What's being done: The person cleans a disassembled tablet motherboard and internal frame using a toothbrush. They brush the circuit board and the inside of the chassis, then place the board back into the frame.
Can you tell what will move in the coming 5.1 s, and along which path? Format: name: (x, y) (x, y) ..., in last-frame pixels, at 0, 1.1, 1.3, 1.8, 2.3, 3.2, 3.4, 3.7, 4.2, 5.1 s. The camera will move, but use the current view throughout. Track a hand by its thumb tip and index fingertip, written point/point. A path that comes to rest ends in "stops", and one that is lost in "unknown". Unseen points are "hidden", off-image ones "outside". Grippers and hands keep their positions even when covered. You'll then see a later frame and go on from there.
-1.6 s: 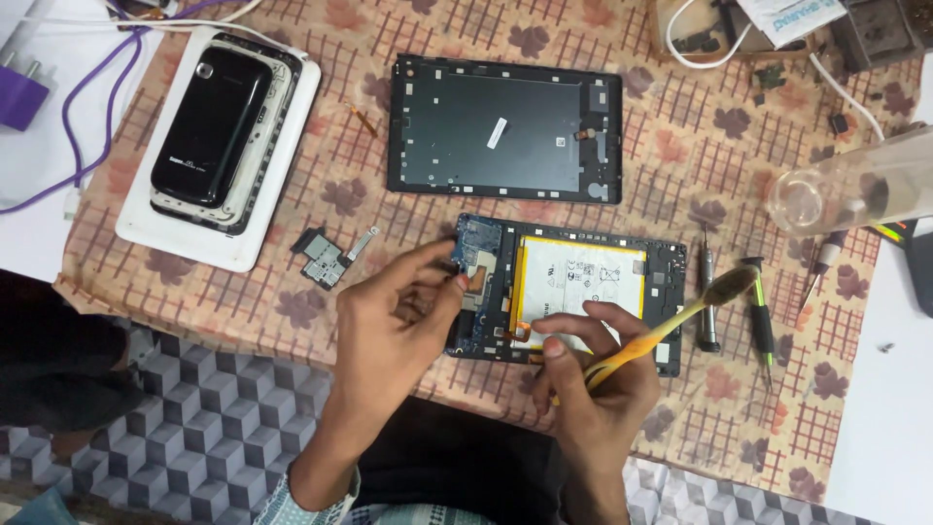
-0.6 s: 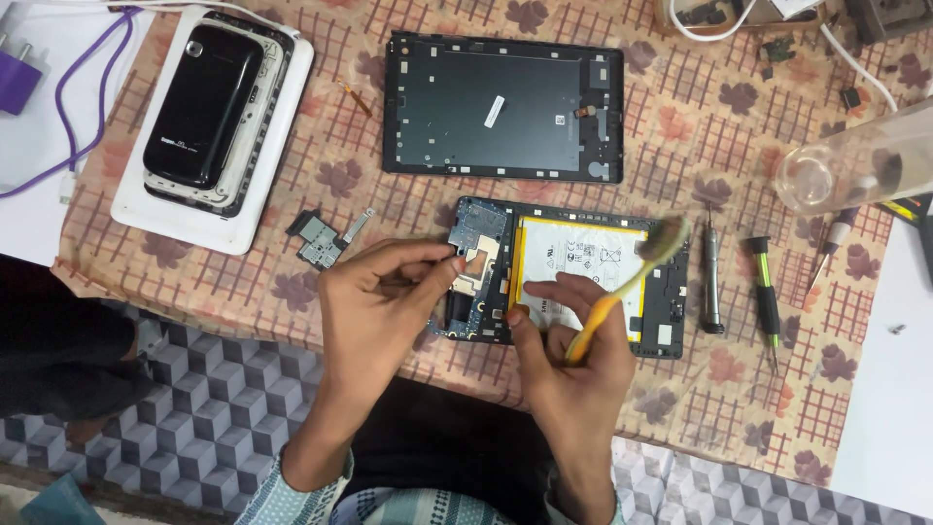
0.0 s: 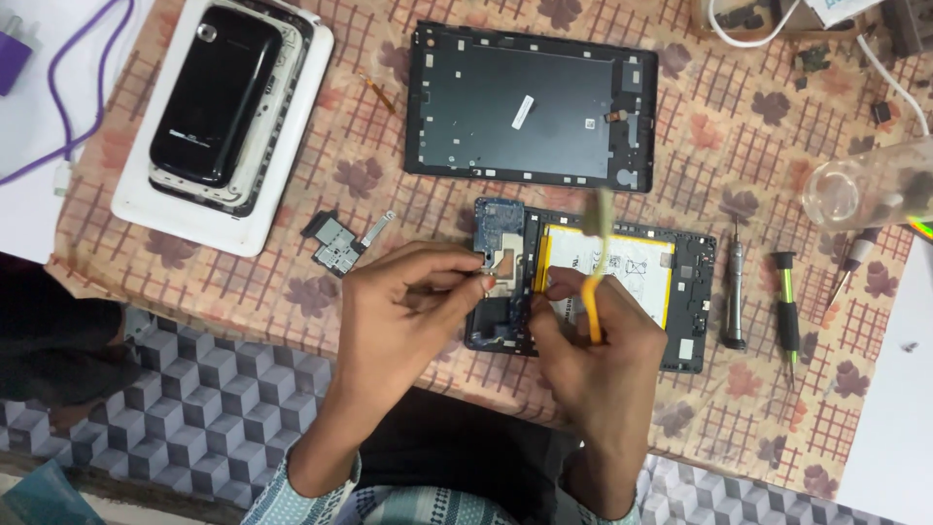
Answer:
yellow toothbrush: (593, 280) (612, 299) (614, 302) (576, 332) (582, 336) (572, 323) (568, 314) (566, 307) (567, 316) (607, 323)
blue tablet motherboard: (501, 264) (508, 274) (507, 274) (513, 273) (509, 275) stops
left hand: (481, 284)/(478, 262) (482, 299)/(481, 261) (482, 302)/(484, 274) (483, 306)/(483, 286) (478, 308)/(484, 289) (483, 305)/(470, 213) (478, 304)/(470, 214) (477, 300)/(475, 214) (471, 278)/(465, 222) (472, 282)/(478, 232)
right hand: (542, 305)/(553, 284) (548, 305)/(558, 286) (547, 309)/(559, 292) (504, 361)/(539, 294) (516, 352)/(538, 297) (515, 336)/(555, 266) (514, 338)/(550, 266) (521, 332)/(538, 275) (525, 336)/(534, 278) (560, 326)/(584, 294)

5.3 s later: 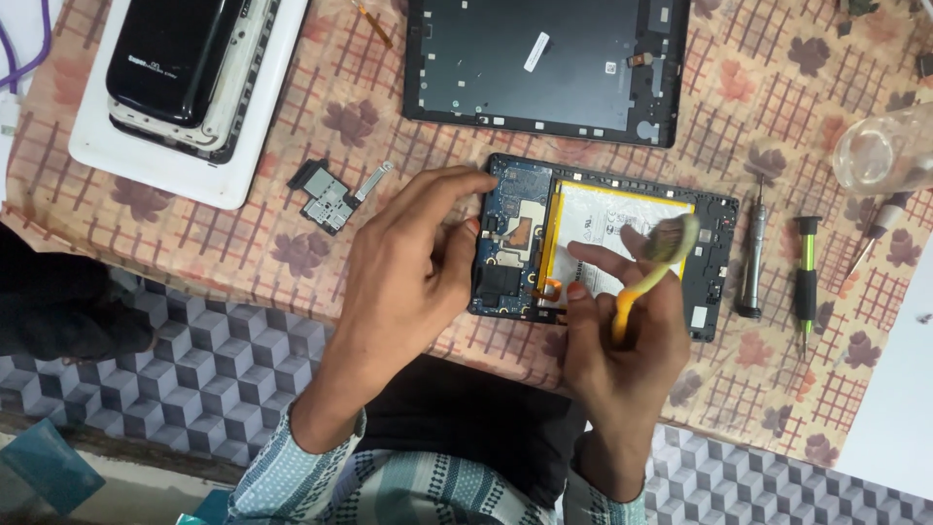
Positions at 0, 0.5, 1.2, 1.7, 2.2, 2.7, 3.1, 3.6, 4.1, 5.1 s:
yellow toothbrush: (641, 284) (660, 282) (663, 289) (646, 296) (820, 370) (835, 363) (835, 351) (669, 282) (577, 255) (566, 271)
blue tablet motherboard: (515, 233) (512, 194) stops
small camera module: (641, 60) (641, 60) (641, 60) (641, 60) (641, 60) (620, 116) (602, 164) (578, 228) (536, 209) (509, 211)
left hand: (466, 224)/(486, 176) (476, 268)/(489, 206) (466, 309)/(467, 289) (368, 240)/(360, 220) (389, 220)/(387, 184) (615, 92)/(643, 78) (658, 71)/(657, 70) (573, 248)/(585, 208) (517, 228)/(533, 198) (489, 204)/(490, 178)
right hand: (585, 284)/(625, 242) (584, 284)/(630, 238) (575, 284)/(630, 243) (563, 294)/(608, 252) (676, 325)/(723, 335) (679, 330)/(732, 335) (688, 327)/(732, 324) (652, 315)/(626, 260) (585, 280)/(592, 249) (573, 281)/(578, 251)

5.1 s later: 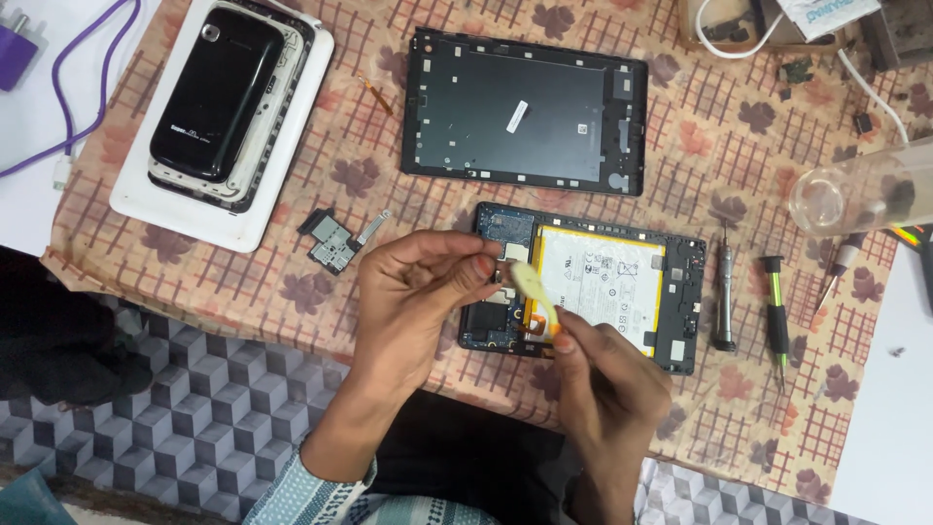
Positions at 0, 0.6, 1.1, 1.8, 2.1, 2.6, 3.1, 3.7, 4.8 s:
yellow toothbrush: (554, 324) (550, 314) (542, 316) (539, 318) (532, 325) (545, 319) (531, 324) (541, 321) (566, 317)
small camera module: (501, 271) (497, 266) (493, 261) (487, 281) (470, 264) (501, 271) (476, 271) hidden (498, 280)
left hand: (483, 266)/(484, 244) (507, 295)/(510, 260) (481, 278)/(481, 252) (472, 274)/(387, 165) (462, 265)/(389, 175) (484, 281)/(483, 250) (470, 272)/(474, 243) (489, 287)/(490, 263) (478, 279)/(450, 287)
right hand: (561, 332)/(564, 305) (559, 328)/(562, 304) (551, 329)/(557, 305) (548, 332)/(548, 310) (545, 336)/(543, 316) (554, 336)/(552, 313) (546, 339)/(543, 319) (552, 337)/(549, 316) (572, 336)/(569, 315)

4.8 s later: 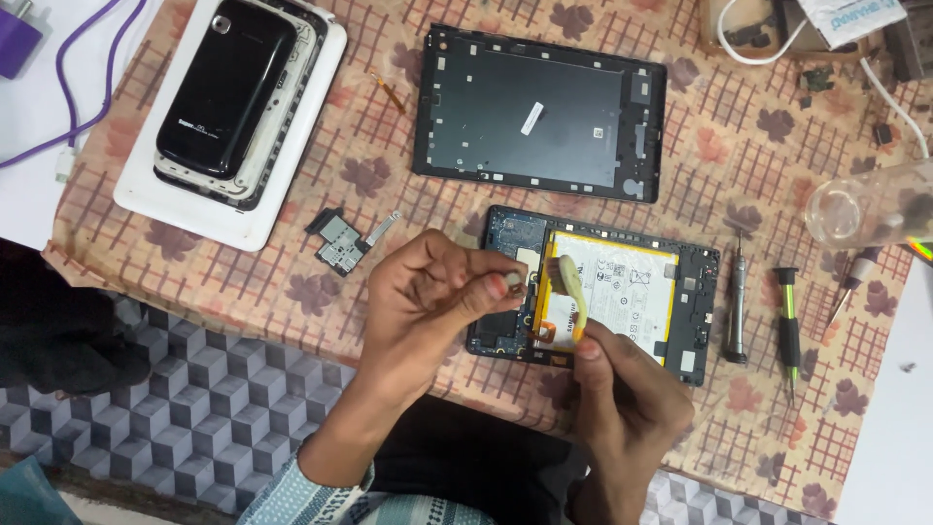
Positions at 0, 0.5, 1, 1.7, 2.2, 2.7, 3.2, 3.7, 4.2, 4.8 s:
yellow toothbrush: (580, 321) (548, 323) (552, 323) (519, 349) (646, 339) (565, 365) (583, 356) (598, 362) (590, 362) (583, 372)
small camera module: (515, 281) (505, 277) (500, 272) (459, 278) (494, 314) (494, 334) (506, 351) hidden hidden (489, 346)
left hand: (494, 280)/(465, 287) (478, 271)/(460, 281) (471, 269)/(437, 281) (460, 278)/(416, 295) (477, 312)/(460, 306) (477, 345)/(491, 317) (483, 355)/(498, 341) (481, 366)/(495, 348) (483, 366)/(491, 347) (484, 358)/(497, 328)
right hand: (585, 340)/(583, 319) (559, 343)/(559, 321) (565, 345)/(561, 324) (539, 363)/(535, 338) (638, 363)/(617, 347) (542, 373)/(564, 349) (562, 358)/(570, 341) (572, 361)/(580, 347) (564, 362)/(574, 349) (559, 367)/(568, 347)

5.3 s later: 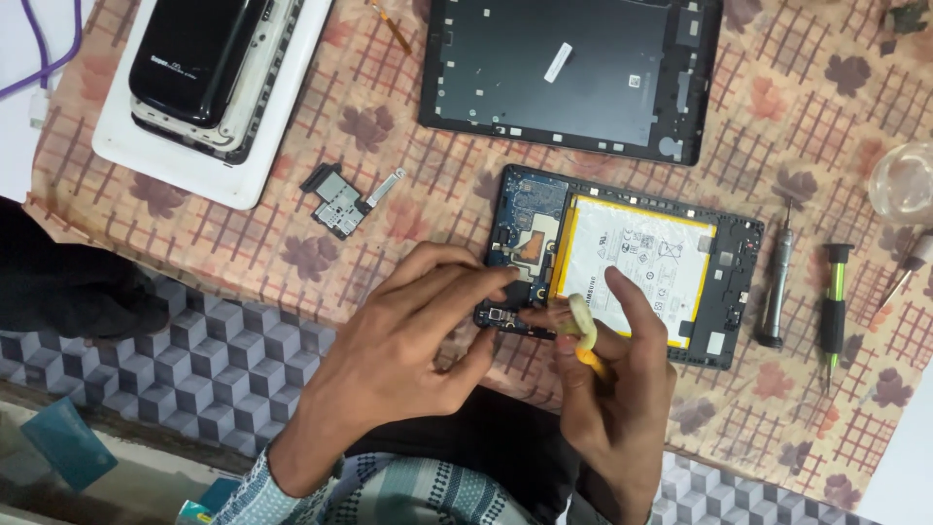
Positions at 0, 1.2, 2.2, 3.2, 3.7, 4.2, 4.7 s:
yellow toothbrush: (586, 343) (590, 366) (537, 407) (696, 371) (680, 360) (671, 362) (617, 359)
left hand: (489, 334)/(507, 271) (494, 323)/(508, 276) (499, 318)/(510, 274) (481, 287)/(486, 229) (489, 328)/(482, 283) (500, 315)/(491, 260) (487, 254)/(486, 185)
right hand: (562, 337)/(612, 268) (557, 342)/(603, 278) (530, 359)/(567, 296) (620, 327)/(681, 286) (617, 320)/(688, 275) (604, 326)/(676, 295) (600, 328)/(669, 260)

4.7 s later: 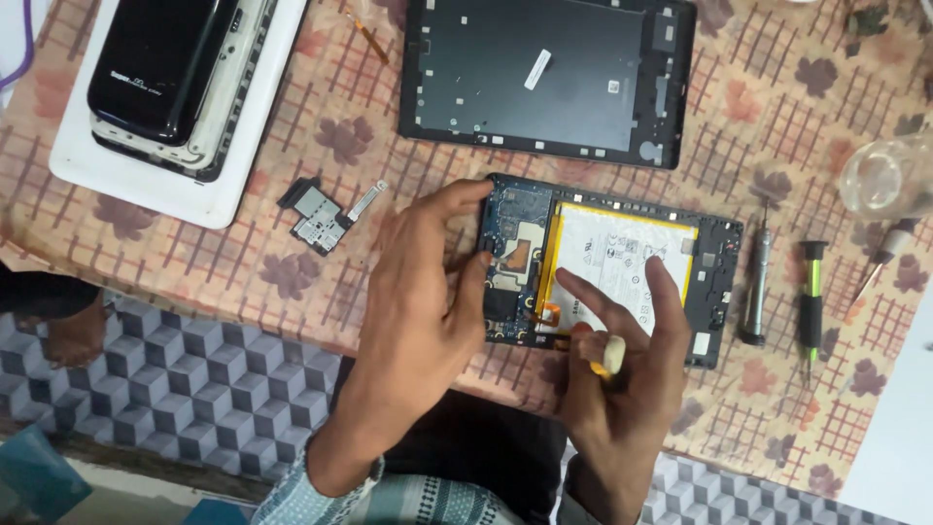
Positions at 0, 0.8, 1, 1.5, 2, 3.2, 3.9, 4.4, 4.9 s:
yellow toothbrush: (608, 362) (677, 361) (764, 388) (681, 421) (570, 331) (600, 338) (581, 357) (569, 369) (583, 394)
left hand: (474, 261)/(473, 191) (490, 263)/(483, 180) (488, 269)/(487, 184) (478, 283)/(481, 175) (474, 271)/(466, 167) (481, 290)/(483, 184) (464, 276)/(458, 157) (472, 275)/(461, 161) (461, 282)/(464, 160)
right hand: (589, 332)/(655, 262) (611, 330)/(727, 273) (658, 330)/(683, 275) (629, 359)/(600, 313) (518, 249)/(537, 216) (554, 243)/(562, 222) (533, 271)/(528, 247) (530, 286)/(537, 274) (542, 307)/(542, 304)

